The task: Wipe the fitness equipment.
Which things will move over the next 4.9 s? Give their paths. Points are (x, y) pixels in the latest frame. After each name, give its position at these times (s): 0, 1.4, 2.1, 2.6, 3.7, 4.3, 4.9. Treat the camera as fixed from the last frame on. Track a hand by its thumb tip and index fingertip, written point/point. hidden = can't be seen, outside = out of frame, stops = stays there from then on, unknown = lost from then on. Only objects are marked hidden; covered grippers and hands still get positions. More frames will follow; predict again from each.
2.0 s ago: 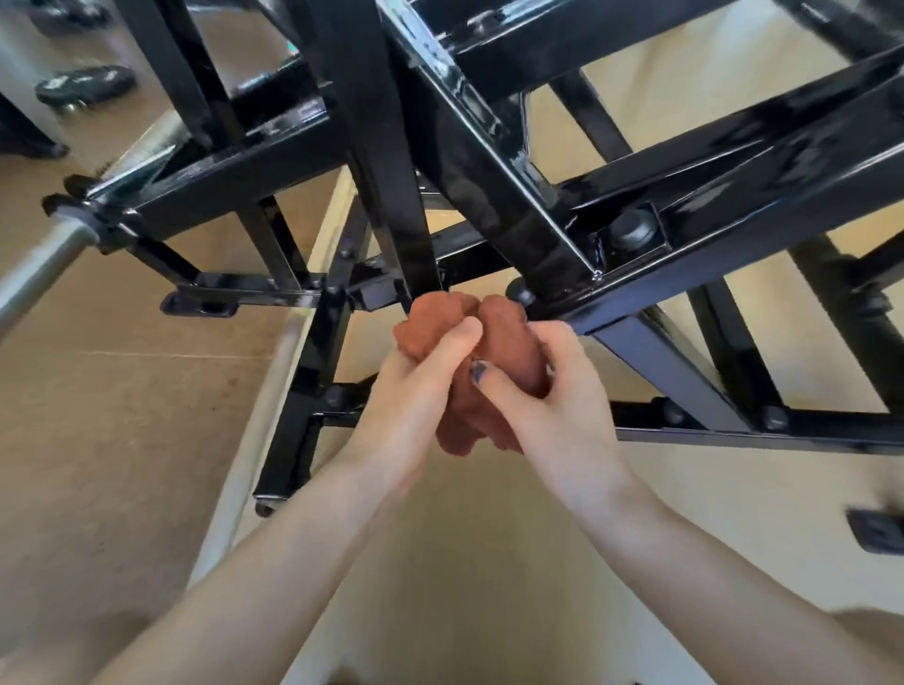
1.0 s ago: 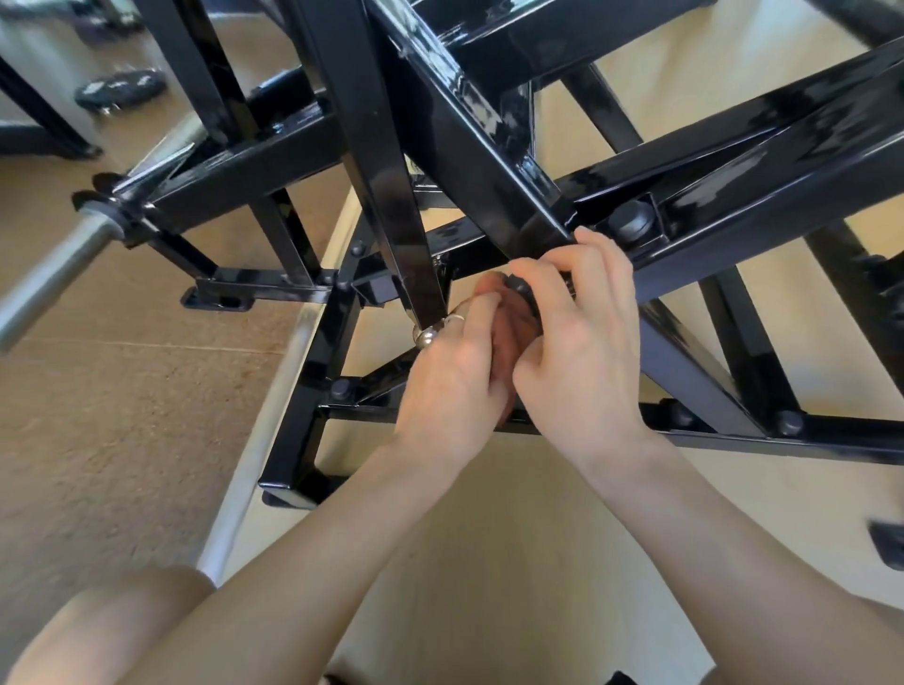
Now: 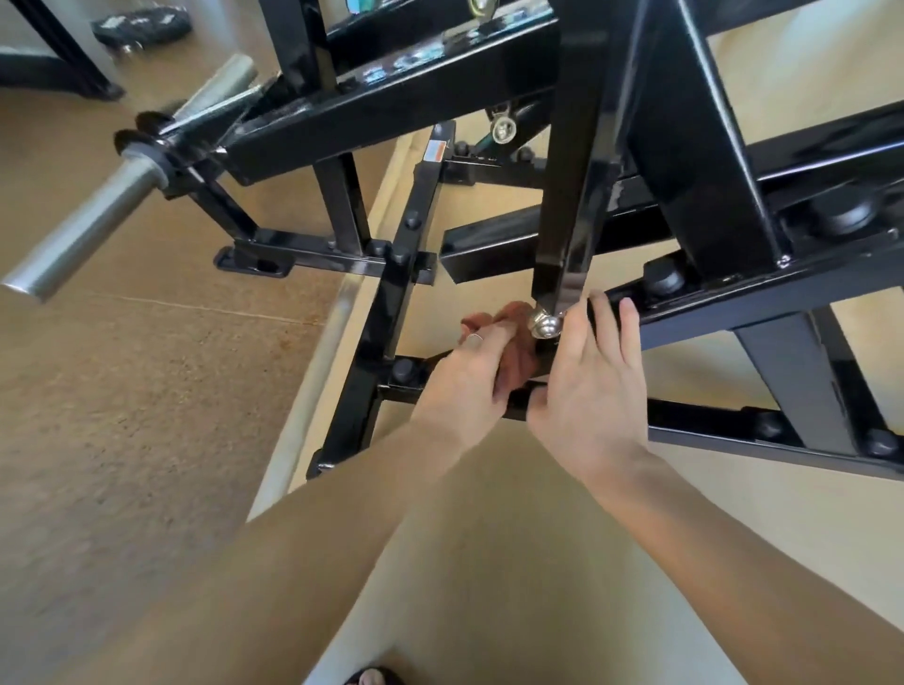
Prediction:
rust-brown cleaning cloth: (511, 346) (496, 384) (473, 241) (524, 217) (513, 232) (499, 239) (363, 144)
left hand: (509, 375)/(514, 325) (501, 366)/(500, 352) (476, 233)/(474, 197) (509, 249)/(514, 204) (518, 223)/(524, 225) (509, 231)/(515, 227) (362, 121)/(376, 80)
right hand: (548, 388)/(574, 309) (545, 373)/(574, 271) (506, 309)/(539, 318) (519, 294)/(545, 282) (516, 257)/(541, 229) (511, 240)/(578, 197) (542, 243)/(605, 254)

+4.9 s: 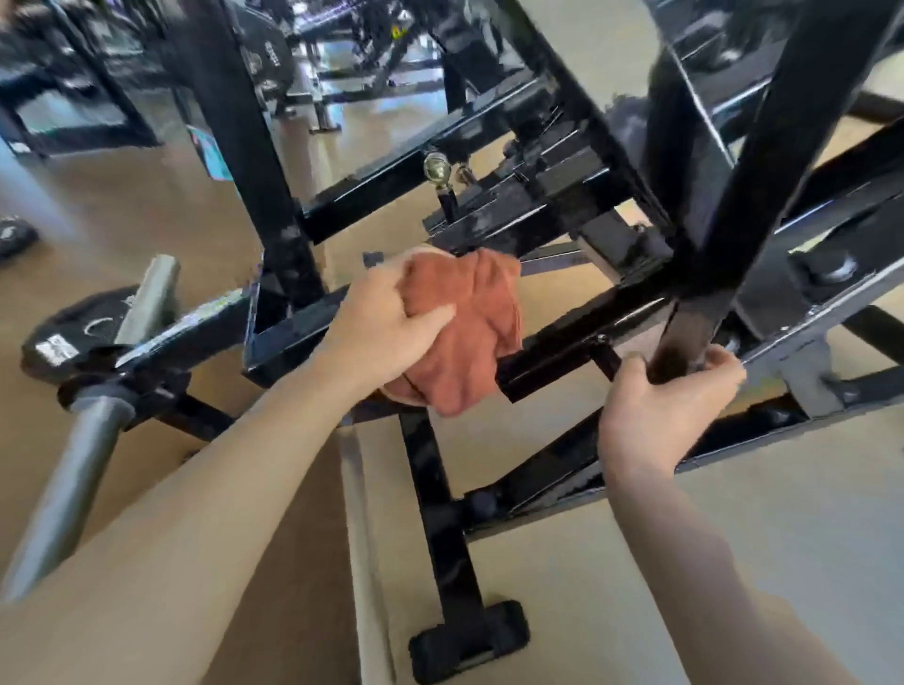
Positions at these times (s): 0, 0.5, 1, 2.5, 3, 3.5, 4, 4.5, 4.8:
rust-brown cleaning cloth: (459, 325) (448, 242) (318, 306) (377, 285) (364, 254) (361, 260) (400, 238) (406, 233) (513, 166)
left hand: (448, 305)/(463, 271) (439, 266)/(451, 221) (311, 328)/(315, 287) (370, 323)/(380, 260) (372, 313)/(361, 228) (362, 344)/(348, 263) (366, 333)/(347, 297) stops
right hand: (636, 352)/(691, 344) (467, 215)/(466, 185) (406, 239)/(420, 247) (397, 198)/(410, 259) (307, 271)/(334, 251) (387, 264)/(392, 229) (377, 277)/(395, 248) (384, 278)/(400, 245) (498, 192)/(519, 158)

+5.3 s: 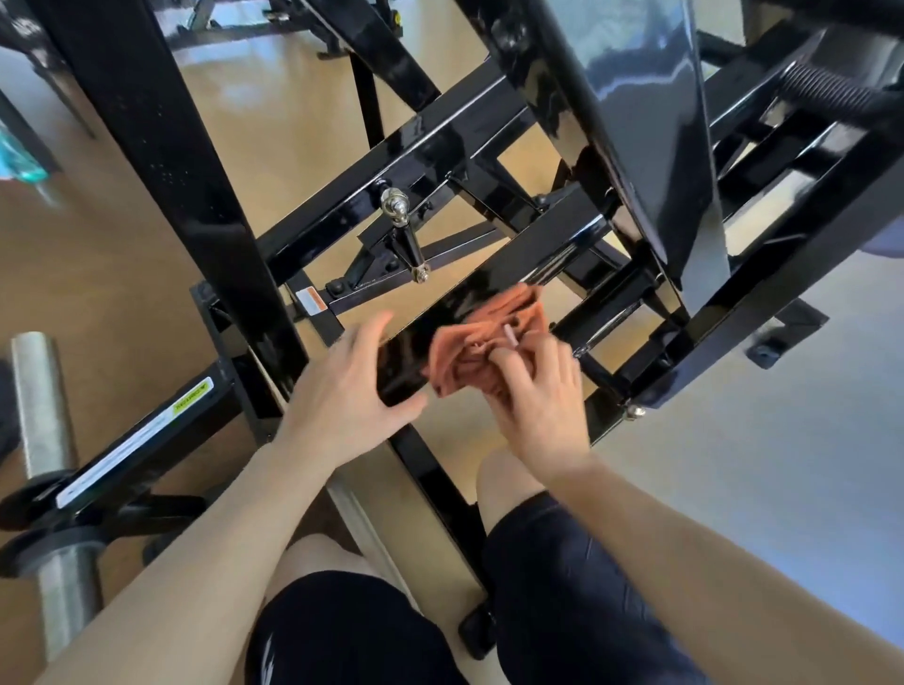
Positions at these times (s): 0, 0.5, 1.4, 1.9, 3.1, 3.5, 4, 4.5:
rust-brown cleaning cloth: (484, 339) (559, 296) (576, 263) (539, 327) (265, 263) (249, 264) (196, 162) (187, 110)
left hand: (429, 391)/(387, 311) (455, 357)/(415, 300) (454, 359)/(412, 307) (451, 362)/(410, 310) (282, 258)/(244, 241) (107, 271)/(94, 270) (269, 175)/(98, 52) (170, 16)/outside
right hand: (485, 387)/(502, 351) (564, 319)/(582, 278) (572, 283)/(583, 256) (549, 366)/(558, 320) (280, 238)/(273, 240) (308, 215)/(322, 221) (235, 72)/(178, 110) (235, 44)/(200, 69)

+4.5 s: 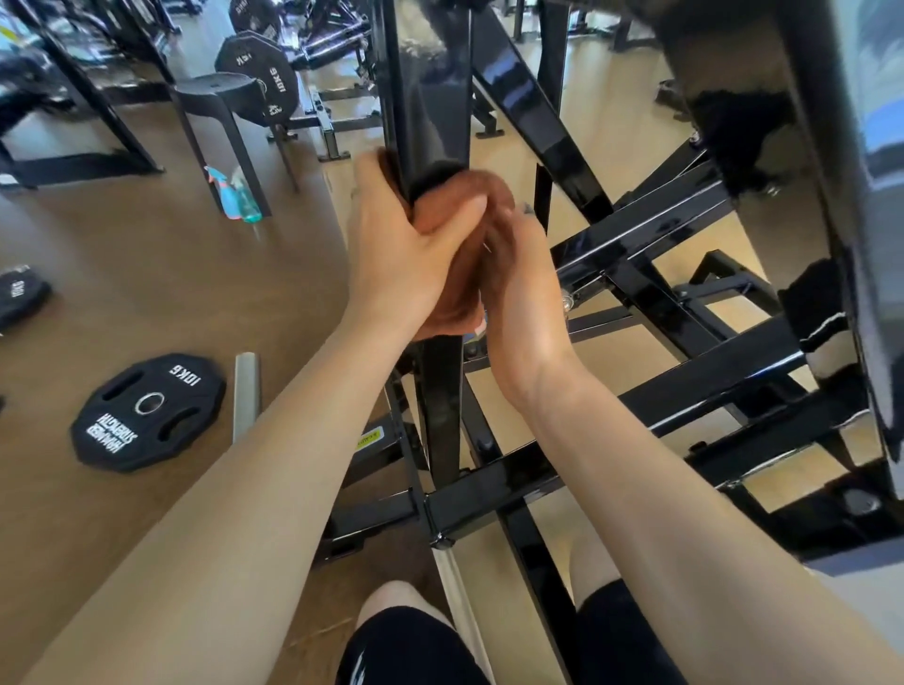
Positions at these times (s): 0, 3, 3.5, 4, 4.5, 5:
rust-brown cleaning cloth: (460, 254) (413, 385) (400, 416) (432, 423) (439, 431) (441, 444)
left hand: (475, 198)/(413, 160) (428, 418)/(395, 352) (367, 409)/(381, 391) (406, 412)/(392, 398) (401, 418)/(389, 405) (385, 416)/(389, 405)
right hand: (513, 217)/(469, 220) (394, 332)/(448, 290) (399, 369)/(452, 324) (403, 388)/(448, 340) (403, 398)/(451, 325) (439, 453)/(438, 394)

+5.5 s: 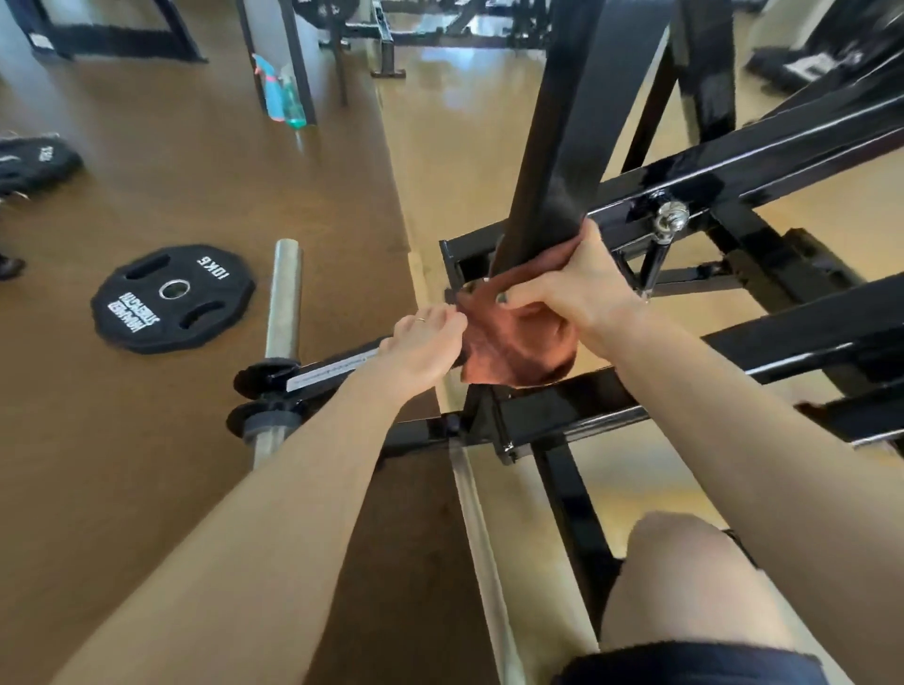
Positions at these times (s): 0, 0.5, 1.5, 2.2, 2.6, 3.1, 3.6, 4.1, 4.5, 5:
rust-brown cleaning cloth: (516, 328) (487, 350) (477, 334) (487, 304) (459, 346) (449, 429) (466, 415) (479, 471) (463, 431) (472, 439)
left hand: (452, 310)/(455, 317) (440, 307)/(453, 315) (430, 314)/(445, 322) (431, 300)/(456, 316) (439, 319)/(443, 321) (435, 379)/(460, 313) (424, 379)/(460, 313) stops
right hand: (491, 307)/(549, 230) (471, 321)/(488, 328) (453, 299)/(481, 330) (497, 277)/(536, 279) (449, 348)/(476, 320) (449, 411)/(466, 412) (433, 399)/(447, 390) (498, 467)/(498, 458) (413, 439)/(480, 423) (430, 437)/(488, 437)

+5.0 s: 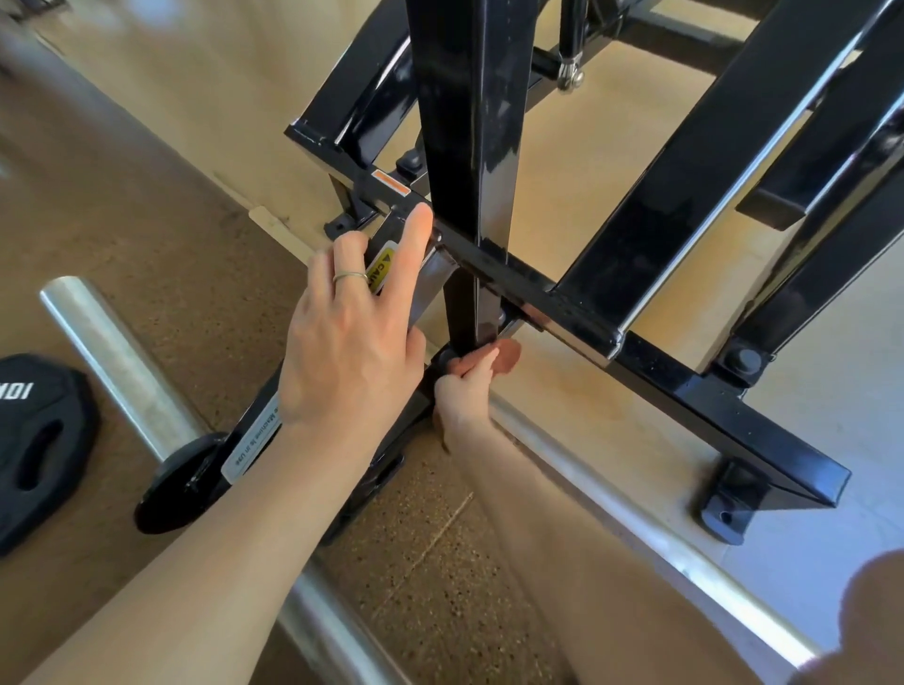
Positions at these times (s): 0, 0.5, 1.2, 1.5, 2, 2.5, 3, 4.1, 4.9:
rust-brown cleaning cloth: (483, 360) (482, 360) (683, 325) (613, 328) (651, 349) (655, 349) (724, 381) (800, 315) (768, 367)
left hand: (404, 332)/(398, 210) (410, 330)/(408, 207) (620, 400)/(648, 380) (687, 307)/(727, 238) (662, 244)/(716, 162) (669, 243)/(725, 160) (662, 247)/(722, 151) (661, 245)/(721, 154) (643, 251)/(705, 153)
right hand: (439, 389)/(496, 346) (464, 356)/(510, 324) (726, 331)/(681, 269) (584, 395)/(563, 334) (641, 406)/(616, 361) (651, 404)/(617, 354) (703, 452)/(666, 392) (749, 338)/(752, 279) (730, 410)/(719, 351)

